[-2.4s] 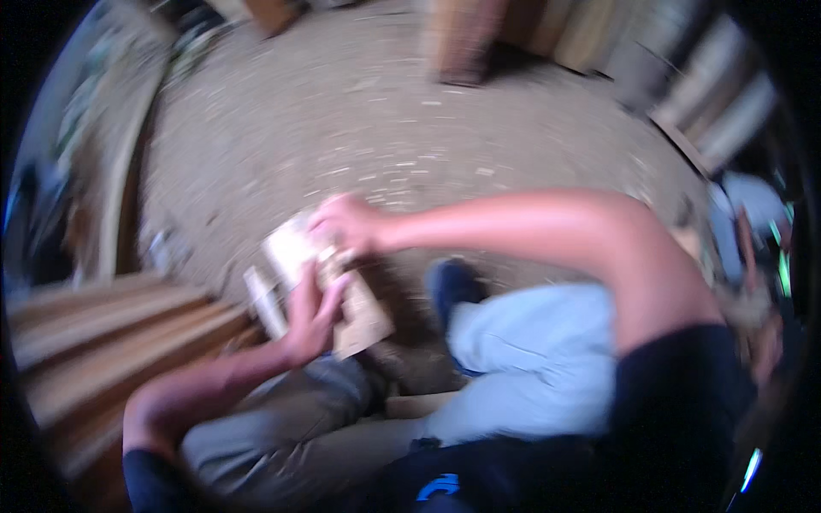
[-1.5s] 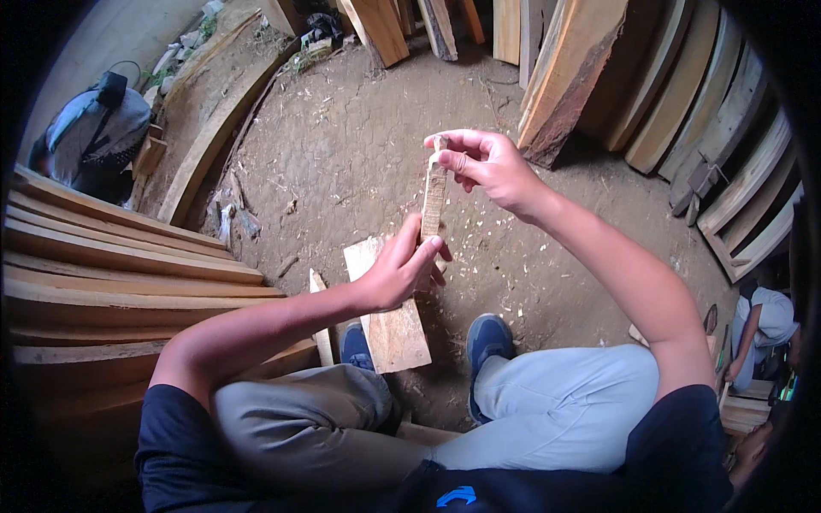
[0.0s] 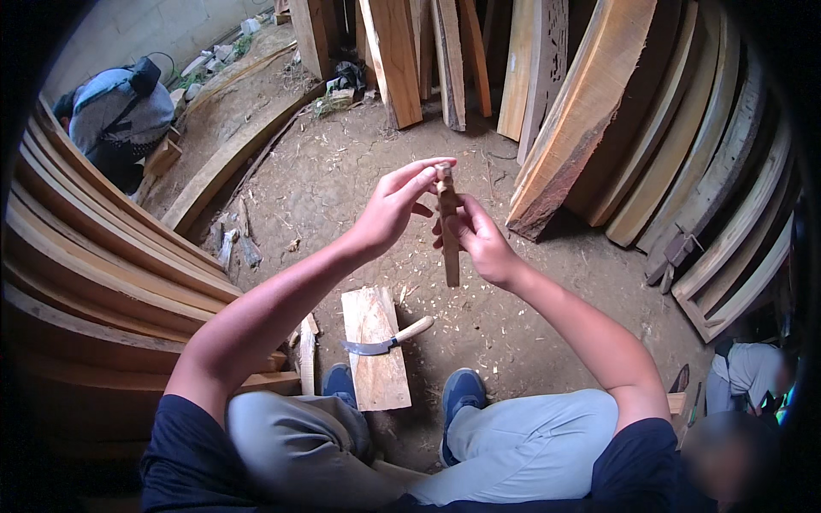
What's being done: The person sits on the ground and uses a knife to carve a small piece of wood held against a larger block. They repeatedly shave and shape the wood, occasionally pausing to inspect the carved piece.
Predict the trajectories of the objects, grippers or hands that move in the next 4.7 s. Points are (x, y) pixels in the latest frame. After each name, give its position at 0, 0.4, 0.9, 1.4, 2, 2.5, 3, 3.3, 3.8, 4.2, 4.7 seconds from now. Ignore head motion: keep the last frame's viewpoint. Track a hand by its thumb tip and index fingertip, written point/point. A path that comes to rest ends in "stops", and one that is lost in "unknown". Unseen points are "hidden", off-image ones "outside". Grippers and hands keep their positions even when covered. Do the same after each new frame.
carved wooden stick: (448, 224) (457, 225) (455, 221) (452, 223) (478, 202) (507, 193) (514, 187) (541, 202) (441, 241) stops
left hand: (432, 169)/(450, 163) (429, 179)/(435, 165) (410, 166)/(429, 153) (401, 163)/(418, 160) (419, 200)/(419, 225) (406, 211)/(427, 245) (386, 220)/(398, 251) (399, 231)/(409, 257) (428, 229)/(432, 214) (416, 235)/(418, 214) (395, 197)/(412, 186)
right hand: (449, 214)/(439, 201) (456, 205)/(434, 205) (455, 208)/(440, 197) (454, 207)/(438, 198) (489, 185)/(472, 170) (520, 179)/(501, 164) (528, 180)/(507, 159) (555, 191)/(531, 177) (452, 246)/(442, 244) (440, 245)/(434, 254) (436, 236)/(423, 243)

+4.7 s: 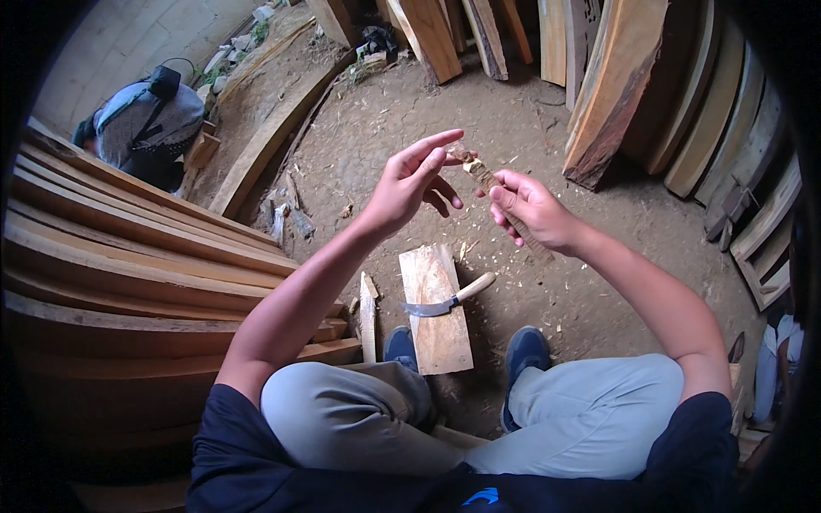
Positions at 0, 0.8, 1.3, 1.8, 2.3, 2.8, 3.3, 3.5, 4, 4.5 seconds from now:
carved wooden stick: (495, 192) (449, 219) (425, 253) (388, 222) (354, 250) (374, 263) (385, 277) (396, 305) (417, 324) (421, 329)
curved knife with wooden handle: (453, 301) (453, 301) (451, 302) (509, 234) (488, 323) (483, 295) (500, 259) (517, 227) (487, 304) (474, 322)
left hand: (443, 150)/(460, 137) (449, 191)/(456, 193) (444, 227)/(448, 222) (399, 197)/(399, 193) (359, 223)/(363, 218) (376, 242)/(387, 241) (386, 263)/(395, 276) (406, 292)/(404, 307) (416, 320)/(417, 342) (421, 322)/(416, 352)
right hand: (491, 188)/(479, 197) (468, 227)/(462, 201) (476, 304)/(448, 282) (522, 257)/(518, 246) (502, 321)/(505, 315) (495, 293)/(497, 288) (504, 259)/(510, 265) (522, 235)/(527, 244) (491, 306)/(506, 313) (480, 322)/(502, 336)

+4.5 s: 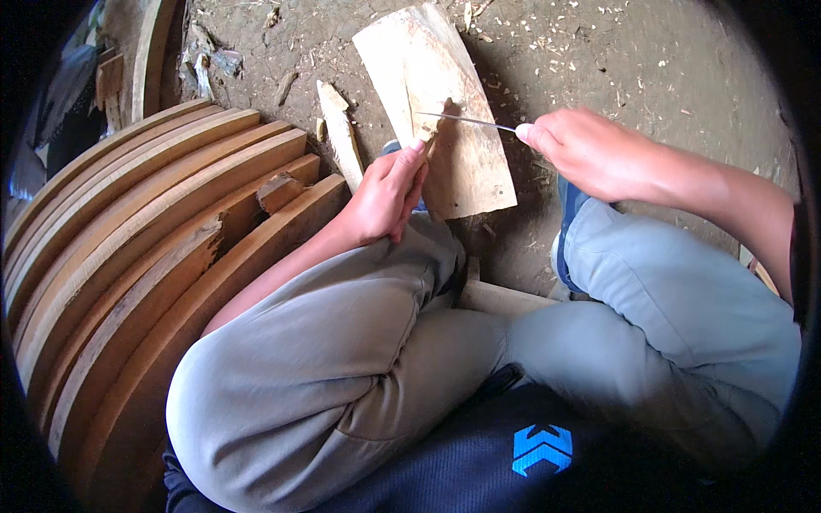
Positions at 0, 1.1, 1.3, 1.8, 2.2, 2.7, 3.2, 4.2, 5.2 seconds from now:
carved wooden stick: (419, 147) (422, 149) (425, 145) (416, 145) (430, 142) (420, 158) (416, 161) (421, 149) (280, 86)
curved knife with wooden handle: (511, 130) (499, 134) (495, 134) (533, 102) (507, 107) (497, 124) (492, 122) (505, 70) (514, 107)
left hand: (417, 138)/(419, 186) (419, 140)/(421, 186) (423, 140)/(425, 182) (418, 144)/(420, 184) (431, 150)/(427, 187) (441, 164)/(423, 190) (433, 166)/(421, 191) (431, 153)/(428, 170) (266, 57)/(285, 66)
right hand: (523, 131)/(561, 155) (515, 139)/(544, 168) (510, 143)/(535, 170) (533, 113)/(564, 117) (514, 110)/(518, 104) (510, 120)/(520, 115) (519, 114)/(511, 113) (520, 68)/(512, 61) (534, 85)/(528, 82)

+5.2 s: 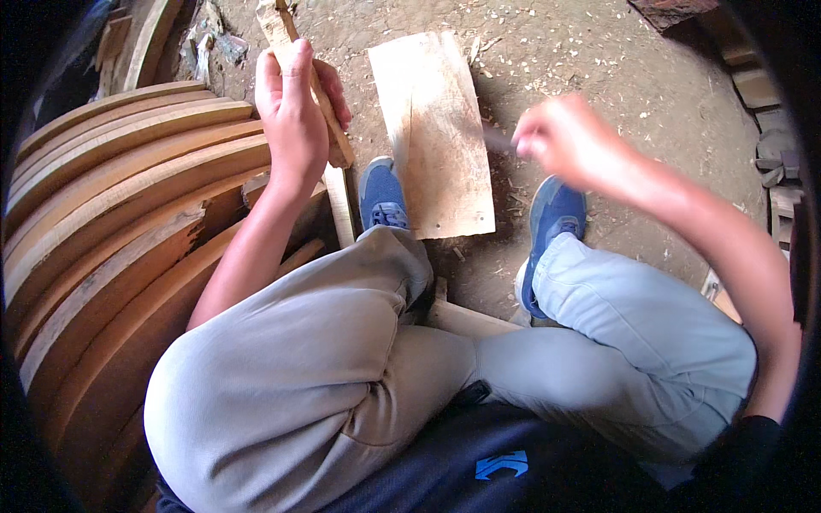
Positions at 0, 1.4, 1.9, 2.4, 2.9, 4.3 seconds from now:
carved wooden stick: (303, 80) (408, 157) (412, 160) (416, 159) (415, 154) (416, 194)
curved knife with wooden handle: (511, 142) (510, 141) (503, 150) (499, 151) (501, 152) (536, 155)
left hand: (298, 46)/(311, 61) (432, 163)/(415, 179) (431, 165)/(421, 176) (431, 164)/(411, 177) (430, 165)/(413, 171) (443, 193)/(429, 202)
right hand: (530, 125)/(524, 121) (517, 140)/(531, 142) (512, 147)/(525, 153) (509, 149)/(521, 155) (497, 141)/(511, 161) (564, 187)/(548, 160)

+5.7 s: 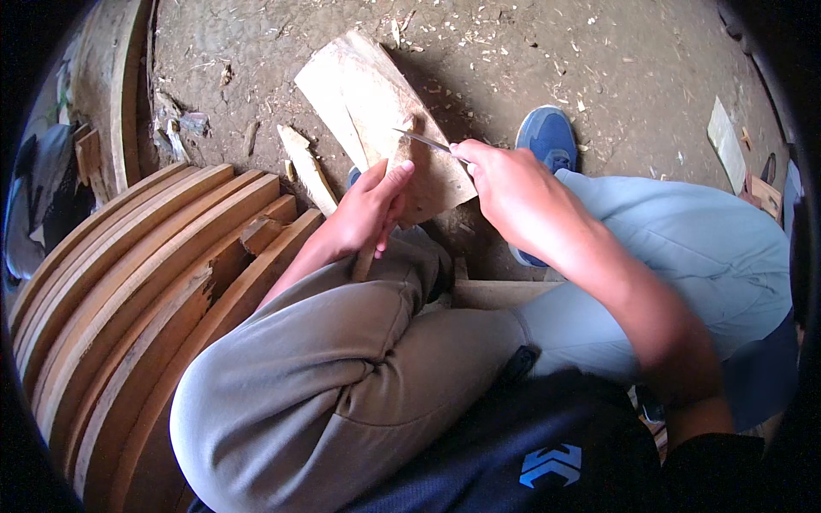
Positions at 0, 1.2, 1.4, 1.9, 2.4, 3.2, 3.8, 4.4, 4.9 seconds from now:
carved wooden stick: (389, 186) (390, 179) (387, 178) (391, 186) (390, 177) (392, 166) (391, 176) (392, 183) (385, 165)
curved knife with wooden handle: (452, 151) (436, 140) (455, 147) (454, 154) (440, 149) (481, 135) (462, 132) (448, 135) (474, 78)
left hand: (409, 162)/(402, 192) (406, 159)/(396, 180) (406, 162)/(400, 180) (411, 168)/(403, 184) (409, 164)/(406, 172) (414, 156)/(402, 175) (414, 166)/(407, 179) (416, 166)/(405, 181) (407, 142)/(406, 154)
right hand: (482, 168)/(468, 157) (466, 165)/(452, 154) (482, 168)/(467, 155) (481, 161)/(470, 157) (464, 171)/(456, 161) (492, 132)/(495, 125) (475, 128)/(475, 130) (448, 124)/(463, 135) (482, 82)/(473, 68)

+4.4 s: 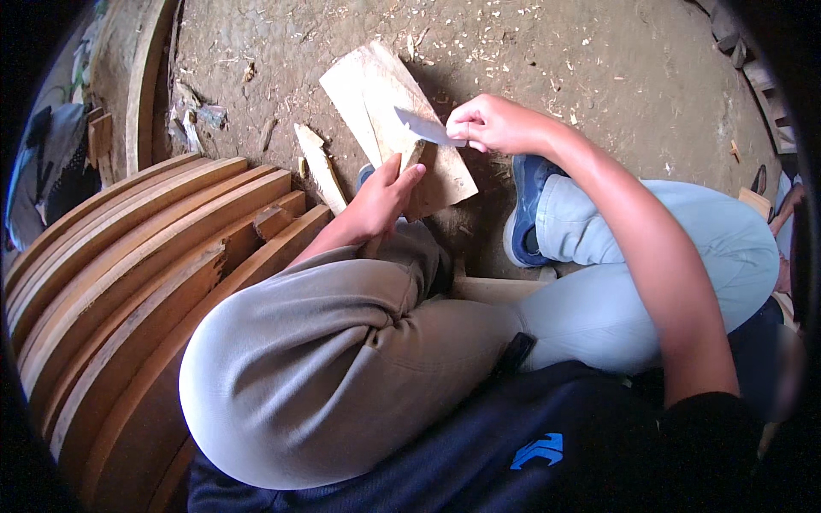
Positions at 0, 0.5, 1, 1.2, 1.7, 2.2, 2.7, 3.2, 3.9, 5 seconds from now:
carved wooden stick: (400, 180) (396, 162) (359, 142) (385, 177) (402, 173) stops
curved knife with wooden handle: (453, 137) (478, 89) (489, 80) (523, 106) (479, 138) (448, 171) (446, 174) (455, 173) stops
left hand: (423, 164)/(412, 178) (417, 141)/(414, 154) (363, 115)/(380, 132) (396, 147)/(405, 164) (411, 150)/(413, 182) (402, 161)/(402, 198) (401, 163)/(398, 205) (412, 172)/(398, 204) (417, 176)/(401, 206) (405, 168)/(401, 198)
right hand: (454, 128)/(466, 139) (485, 91)/(477, 80) (493, 82)/(487, 71) (524, 111)/(524, 117) (496, 158)/(477, 136) (474, 192)/(457, 172) (469, 192)/(452, 171) (477, 188)/(459, 168) (490, 187)/(470, 172) (486, 187)/(473, 178)

